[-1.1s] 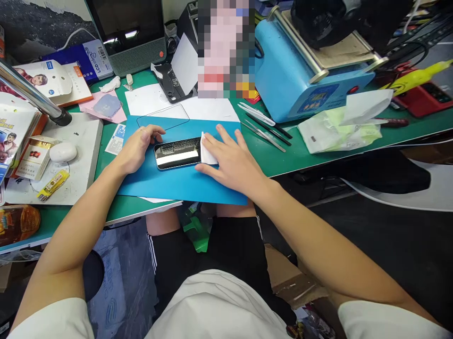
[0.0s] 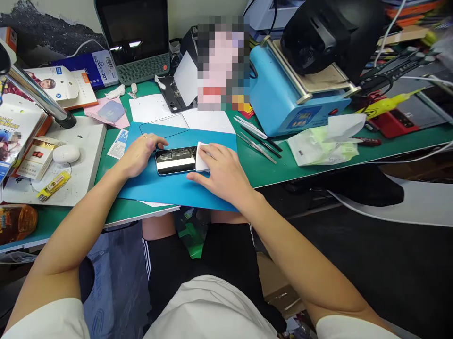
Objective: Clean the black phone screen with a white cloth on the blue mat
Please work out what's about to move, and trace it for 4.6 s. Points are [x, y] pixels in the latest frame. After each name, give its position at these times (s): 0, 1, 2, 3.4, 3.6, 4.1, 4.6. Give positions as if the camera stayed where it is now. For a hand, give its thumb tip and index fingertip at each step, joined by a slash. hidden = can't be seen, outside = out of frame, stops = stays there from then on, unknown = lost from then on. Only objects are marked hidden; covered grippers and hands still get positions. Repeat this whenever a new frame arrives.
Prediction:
white cloth: [202, 158] [162, 168] [206, 170] [170, 174] [184, 170] [207, 165] [234, 123]
left hand: [150, 140]/[168, 147] [148, 137]/[170, 143] [151, 141]/[169, 148] [139, 128]/[147, 125] [149, 132]/[153, 128] [177, 171]/[173, 144] [176, 172]/[177, 152]
right hand: [185, 175]/[195, 153] [146, 186]/[155, 161] [198, 184]/[196, 163] [174, 180]/[162, 172] [189, 175]/[178, 167] [211, 168]/[200, 163] [239, 120]/[228, 123]

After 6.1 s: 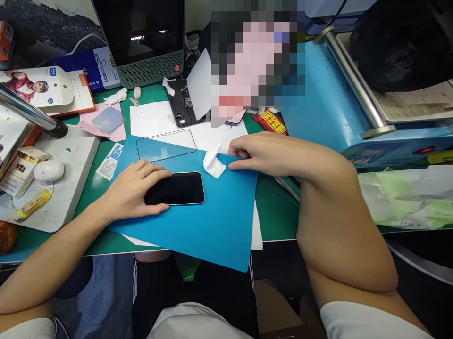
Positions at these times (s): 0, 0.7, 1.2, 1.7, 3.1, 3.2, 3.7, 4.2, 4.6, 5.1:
glass screen protector: [166, 146] [166, 146] [158, 145] [160, 147] [181, 163] [181, 172] [177, 191] [177, 193] [174, 192] [172, 188]
left hand: [169, 205]/[172, 176] [156, 176]/[152, 150] [142, 161]/[135, 138] [144, 164]/[138, 139] [163, 196]/[156, 154] [163, 198]/[158, 160] [161, 210]/[156, 175] [158, 209]/[154, 176] [158, 210]/[155, 177] [151, 199]/[153, 172]
right hand: [228, 167]/[242, 164] [216, 136]/[208, 128] unknown

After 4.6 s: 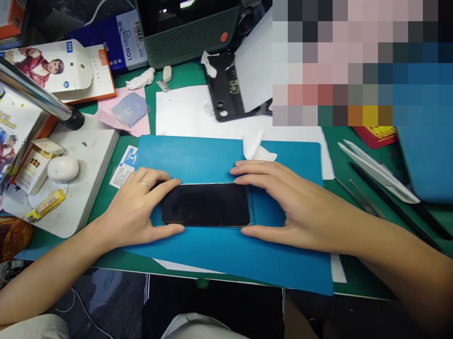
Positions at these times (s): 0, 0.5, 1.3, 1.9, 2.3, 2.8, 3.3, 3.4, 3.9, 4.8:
left hand: [185, 226]/[184, 183] [177, 210]/[181, 177] [181, 212]/[182, 177] [179, 211]/[182, 178] [179, 211]/[181, 177] [179, 211]/[181, 178] [180, 212]/[182, 178] [180, 212]/[182, 178] [181, 213]/[182, 177] [179, 220]/[185, 179]

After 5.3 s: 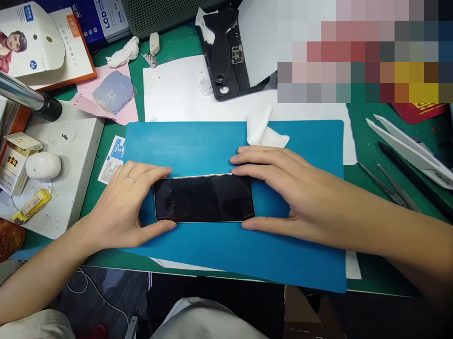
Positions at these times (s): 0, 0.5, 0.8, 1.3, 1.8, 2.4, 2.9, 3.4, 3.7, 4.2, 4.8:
right hand: [241, 223]/[227, 177] [239, 222]/[226, 175] [240, 223]/[227, 175] [238, 221]/[226, 175] [239, 222]/[227, 175] [242, 231]/[226, 176] [236, 264]/[221, 206] [225, 250]/[209, 188] [232, 265]/[211, 201] [235, 222]/[225, 179] [242, 197]/[234, 175]

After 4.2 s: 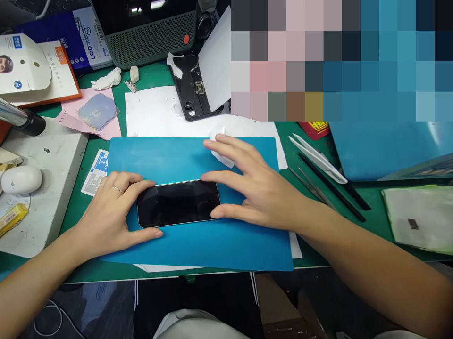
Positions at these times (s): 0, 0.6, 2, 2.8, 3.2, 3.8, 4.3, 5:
white cloth: [222, 149] [222, 149] [200, 187] [180, 181] [154, 184] [159, 179] [136, 204] [216, 209]
black phone: [178, 203] [179, 203] [180, 203] [176, 206] [172, 209] [167, 226] [167, 226] [176, 219]
left hand: [160, 229]/[154, 184] [158, 229]/[154, 182] [159, 224]/[154, 184] [165, 228]/[151, 180] [165, 229]/[150, 182] [118, 208]/[138, 178] [125, 189]/[136, 191] [165, 237]/[163, 182]
right hand: [207, 221]/[198, 186] [211, 200]/[205, 183] [204, 215]/[207, 209] [194, 204]/[186, 196] [168, 199]/[166, 199] [166, 194]/[163, 193] [142, 219]/[146, 216] [222, 230]/[204, 218]

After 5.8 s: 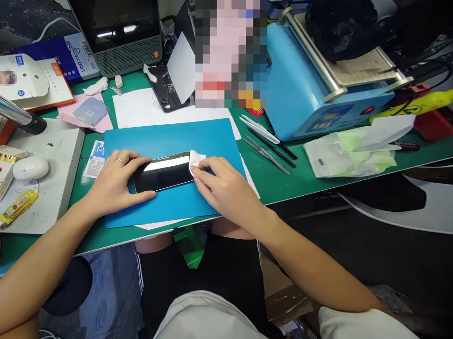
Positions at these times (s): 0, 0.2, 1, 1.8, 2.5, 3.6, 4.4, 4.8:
white cloth: [196, 162] [192, 156] [189, 162] [188, 165] [171, 167] [155, 182] [203, 169] [192, 165]
left hand: [157, 193]/[152, 162] [157, 193]/[152, 162] [156, 194]/[142, 167] [156, 192]/[142, 165] [156, 194]/[142, 167] [125, 175]/[147, 163] [158, 193]/[149, 163] [158, 191]/[149, 163]
right hand: [197, 176]/[186, 171] [188, 170]/[183, 162] [188, 167]/[184, 172] [187, 174]/[182, 173] [171, 179]/[165, 175] [147, 213]/[148, 186] [211, 173]/[200, 177] [199, 175]/[195, 179]

